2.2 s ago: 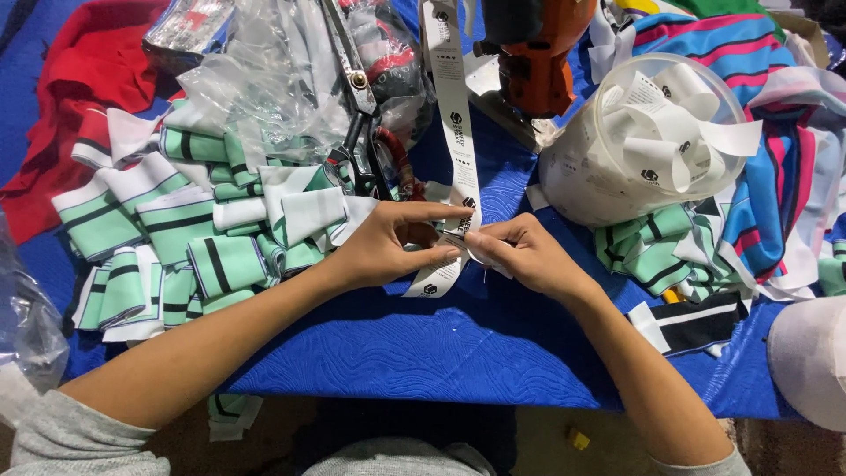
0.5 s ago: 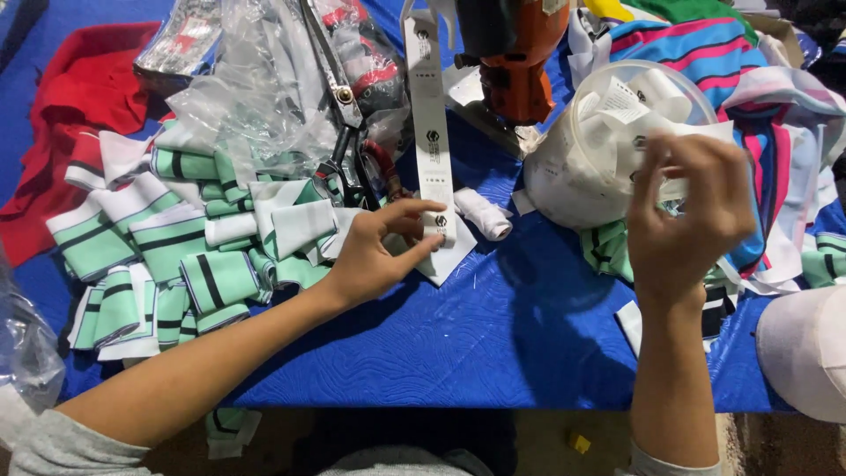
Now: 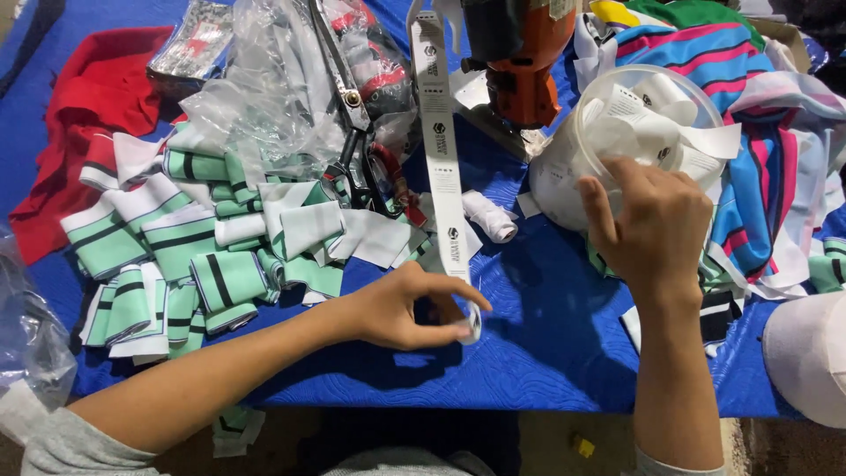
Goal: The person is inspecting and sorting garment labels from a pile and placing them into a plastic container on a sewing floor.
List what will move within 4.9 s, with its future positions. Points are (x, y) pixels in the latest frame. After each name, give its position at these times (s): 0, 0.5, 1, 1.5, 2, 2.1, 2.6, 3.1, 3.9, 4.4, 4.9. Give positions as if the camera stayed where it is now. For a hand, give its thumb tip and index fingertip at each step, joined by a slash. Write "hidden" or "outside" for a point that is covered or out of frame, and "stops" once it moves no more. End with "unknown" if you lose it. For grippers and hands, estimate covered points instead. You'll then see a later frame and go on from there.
long white printed label strip: (444, 178) (438, 166) (439, 178) (439, 184) (442, 197) (442, 198) (437, 200) (445, 202) (425, 199) (446, 202) (454, 204)
thread snips wrapped in white cloth: (490, 217) (490, 217) (490, 217) (490, 217) (488, 210) (488, 203) (512, 222) (505, 234) (506, 231) (496, 247) (496, 252)
cut white printed label piece: (632, 157) (615, 159) stops
left hand: (468, 338)/(489, 315) (448, 255)/(462, 239) (435, 227)/(443, 200) (442, 233)/(442, 187) (448, 271)/(458, 209) (448, 250)/(457, 206) (440, 235)/(438, 189) (453, 255)/(456, 202) (434, 225)/(429, 203) (447, 248)/(456, 206) (451, 266)/(464, 214)
right hand: (586, 179)/(606, 166) (584, 212)/(607, 174) (438, 272)/(453, 280) (460, 256)/(467, 265) (494, 224)/(494, 202) (502, 220)/(510, 202) (518, 232)/(506, 205) (460, 254)/(461, 251) (472, 240)/(476, 258) (481, 227)/(483, 265) (472, 241)/(495, 280)

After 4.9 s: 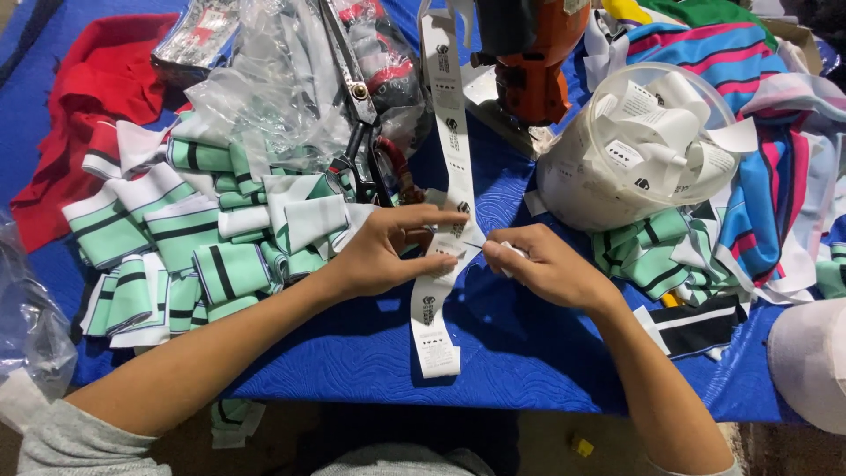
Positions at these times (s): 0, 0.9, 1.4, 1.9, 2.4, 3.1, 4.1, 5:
thread snips wrapped in white cloth: (502, 250) (487, 256) (486, 256) stops
right hand: (478, 239)/(500, 278) (472, 245)/(498, 285) (469, 251)/(480, 281) (470, 246)/(483, 287) (470, 245)/(493, 287) stops

